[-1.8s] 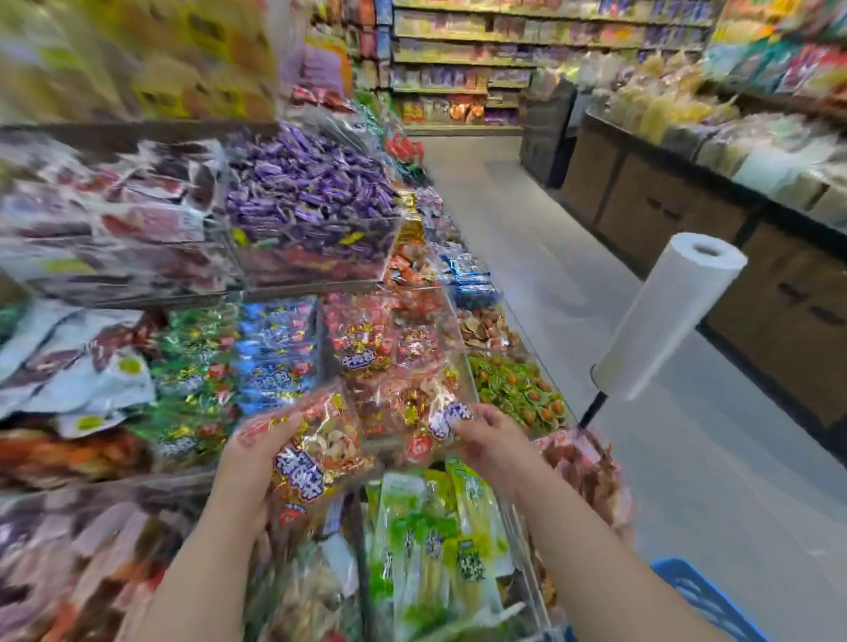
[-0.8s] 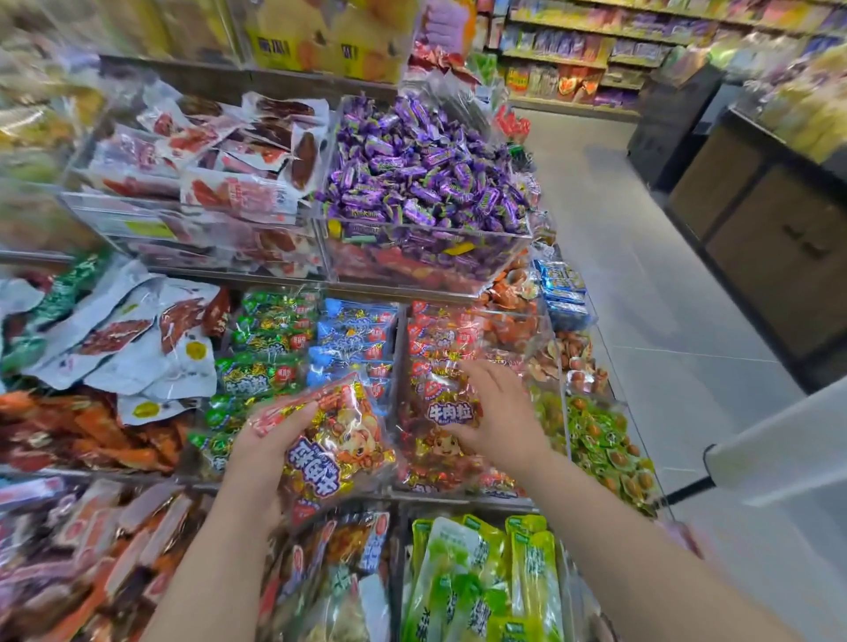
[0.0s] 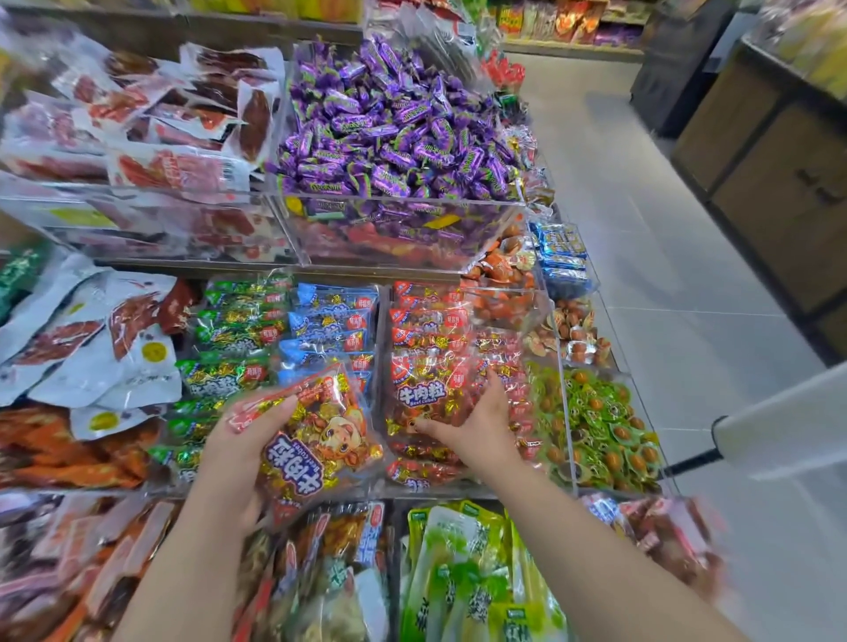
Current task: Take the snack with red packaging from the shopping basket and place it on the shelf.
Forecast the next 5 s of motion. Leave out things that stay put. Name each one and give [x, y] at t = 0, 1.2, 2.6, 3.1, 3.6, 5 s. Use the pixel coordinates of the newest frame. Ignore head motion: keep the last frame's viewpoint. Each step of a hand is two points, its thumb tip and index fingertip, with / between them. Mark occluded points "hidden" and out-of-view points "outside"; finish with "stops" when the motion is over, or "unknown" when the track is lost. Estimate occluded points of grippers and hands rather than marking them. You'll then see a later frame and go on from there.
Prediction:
red snack packet: [427, 388] [419, 386] hidden [424, 369] stops
red snack packet: [315, 441] [315, 436] [419, 446] [478, 457] [418, 403] [428, 413]
red snack packet: hidden hidden [367, 535] [374, 518] [330, 491] [341, 464]
left hand: [296, 405]/[292, 390] [297, 404]/[293, 389] [400, 471]/[382, 439] [400, 454]/[396, 455] [359, 428]/[346, 430] [345, 405]/[346, 410]
right hand: [418, 417]/[481, 368] [395, 405]/[439, 315] [463, 441]/[468, 408] [474, 473]/[492, 411] [415, 404]/[443, 366] [415, 420]/[461, 369]

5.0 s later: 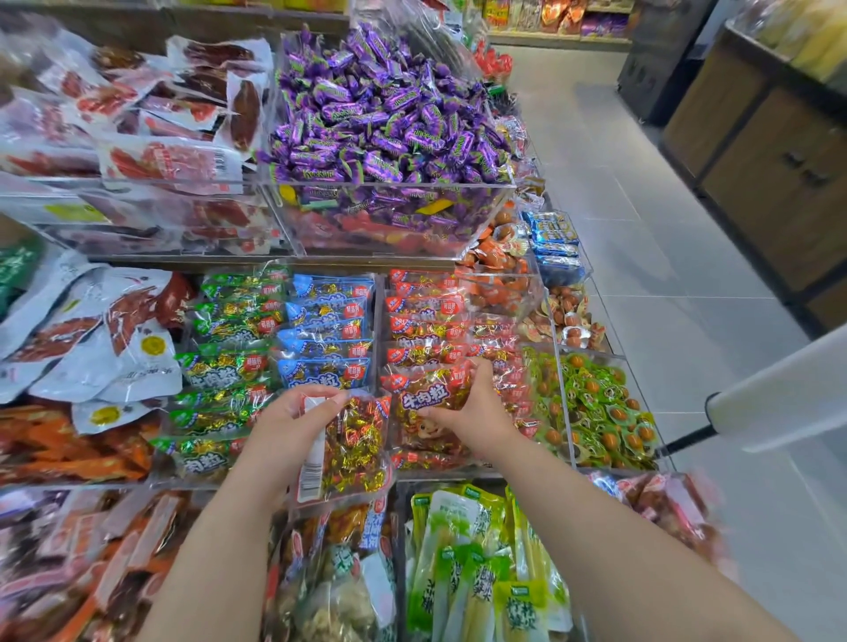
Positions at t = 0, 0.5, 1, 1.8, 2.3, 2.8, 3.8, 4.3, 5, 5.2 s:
red snack packet: [427, 397] [424, 391] [423, 385] [432, 404] [423, 373] [422, 391] [425, 379] hidden hidden hidden
red snack packet: [344, 447] [342, 449] [346, 455] [393, 476] [410, 443] [351, 448] [427, 419] [424, 409] [423, 395] [418, 392]
left hand: [346, 390]/[347, 395] [345, 394]/[346, 394] [346, 399]/[349, 400] [412, 427]/[421, 418] [420, 387]/[424, 381] [357, 395]/[363, 403] [404, 402]/[410, 418] [389, 442]/[371, 436] [382, 442]/[368, 435] [382, 443]/[367, 435]
right hand: [415, 404]/[458, 353] [408, 411]/[462, 343] [399, 410]/[466, 336] [474, 386]/[454, 384] [450, 370]/[466, 351] [388, 413]/[470, 349] [429, 421]/[437, 396] [434, 418]/[437, 386] [419, 393]/[475, 349] [408, 387]/[459, 356]

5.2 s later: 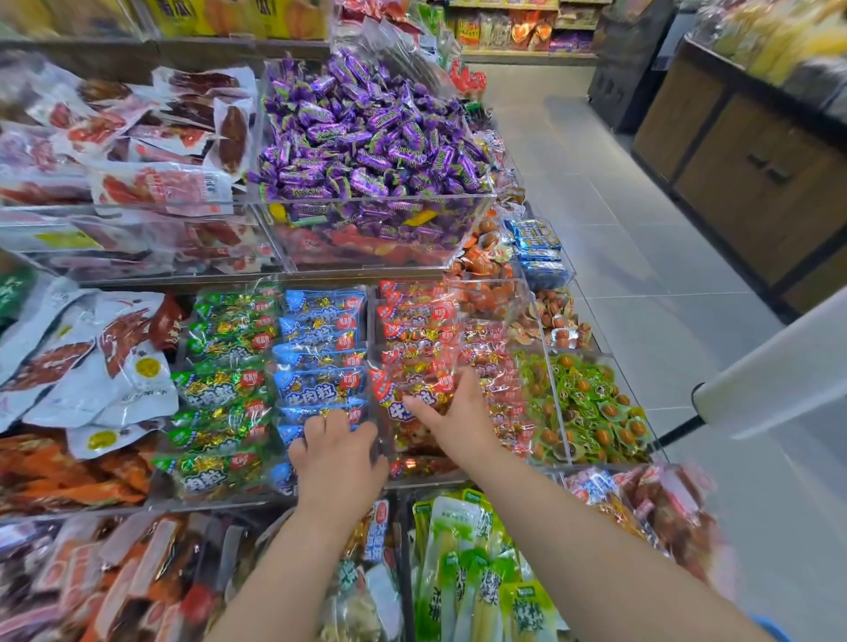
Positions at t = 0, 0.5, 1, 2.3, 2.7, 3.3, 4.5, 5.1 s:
red snack packet: [414, 397] [415, 402] [422, 392] [423, 415] [434, 431] hidden hidden hidden
left hand: [381, 450]/[366, 444] [386, 447]/[366, 442] [383, 449]/[363, 444] [378, 458]/[362, 457] [518, 534]/[510, 548] outside outside outside
right hand: [404, 393]/[452, 361] [406, 399]/[451, 366] [415, 396]/[442, 359] [443, 416]/[487, 392] [634, 600]/[623, 589] outside outside outside

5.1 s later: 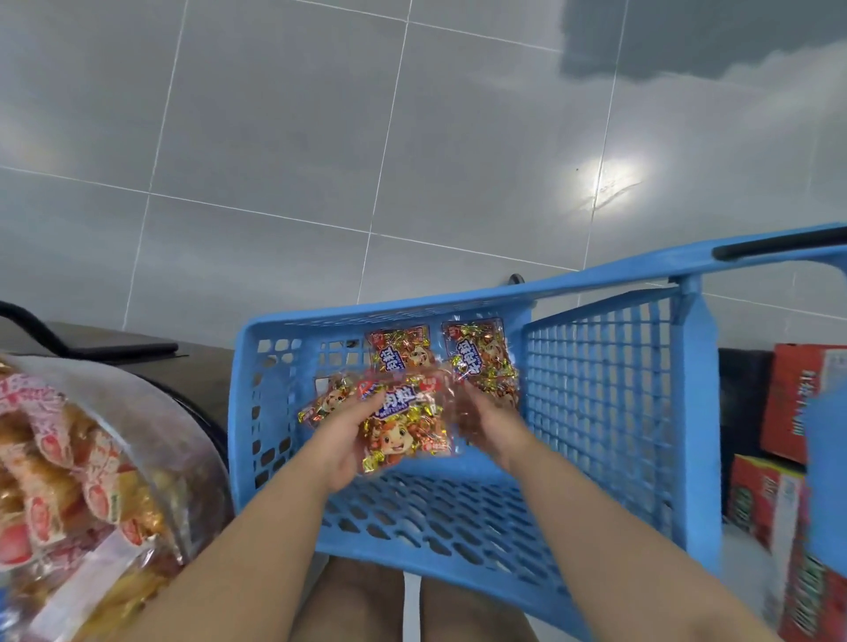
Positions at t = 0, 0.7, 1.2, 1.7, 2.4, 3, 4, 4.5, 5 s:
red snack packet: [404, 421] [363, 432] [386, 424] hidden hidden hidden hidden hidden hidden
red snack packet: [476, 348] [475, 359] [474, 408] [394, 414] [382, 439] [333, 466] outside hidden hidden
red snack packet: [498, 388] [498, 388] [498, 388] [498, 388] [496, 429] [516, 459] outside outside outside
left hand: [391, 398]/[385, 397] [353, 407]/[352, 405] [369, 398]/[354, 396] [402, 394]/[377, 385] [389, 425]/[373, 417] [338, 458]/[314, 427] outside unknown
right hand: [458, 383]/[446, 401] [463, 357]/[517, 348] [485, 412]/[496, 399] [433, 402]/[437, 402] [475, 429]/[493, 397] [526, 449]/[547, 423] outside unknown

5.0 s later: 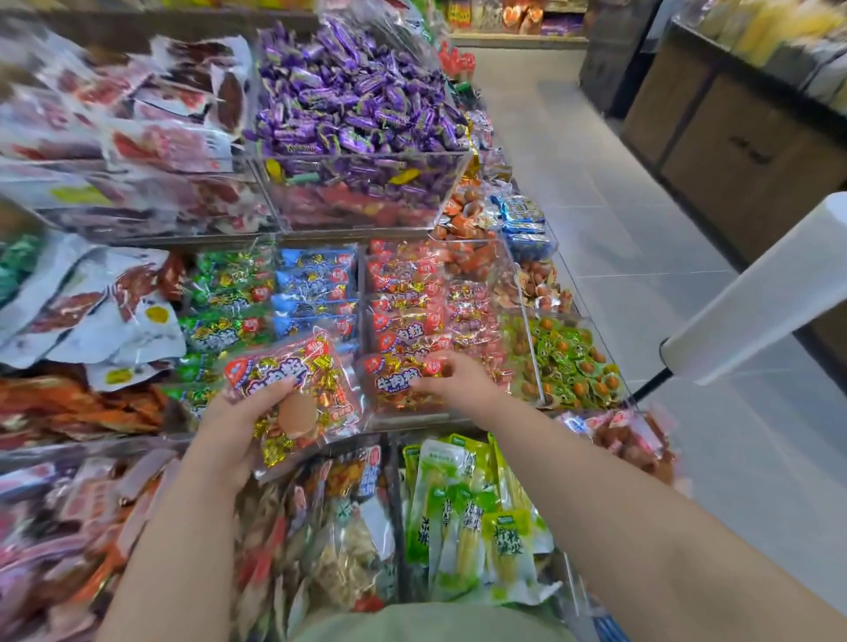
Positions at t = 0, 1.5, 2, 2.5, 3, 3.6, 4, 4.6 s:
red snack packet: [294, 397] [399, 356] [482, 315] [508, 248] [466, 269] [456, 273] [450, 265] [448, 254]
left hand: [293, 381]/[283, 373] [408, 349]/[388, 332] [493, 278]/[438, 277] [419, 274]/[387, 295] [408, 274]/[376, 304] [412, 279]/[406, 305] [409, 289]/[415, 306] [409, 288]/[416, 303]
right hand: [405, 379]/[417, 359] [480, 321]/[486, 301] [499, 317]/[528, 298] [523, 247]/[524, 241] [489, 247]/[463, 248] [457, 289]/[459, 247] [457, 266]/[469, 214] [461, 268]/[470, 223]

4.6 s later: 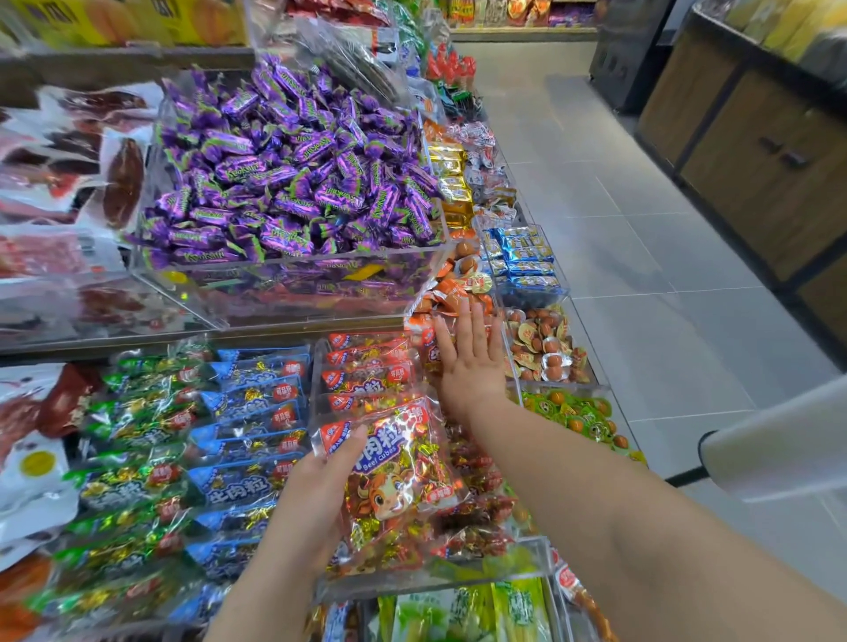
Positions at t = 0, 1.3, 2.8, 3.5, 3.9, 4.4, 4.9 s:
red snack packet: [390, 463] [460, 374] [465, 412] hidden hidden hidden hidden
left hand: [367, 426]/[380, 437] [462, 530]/[420, 418] [460, 540]/[451, 452] outside outside outside outside
right hand: [448, 357]/[457, 309] [478, 366]/[474, 342] [499, 488]/[509, 429] outside outside outside outside

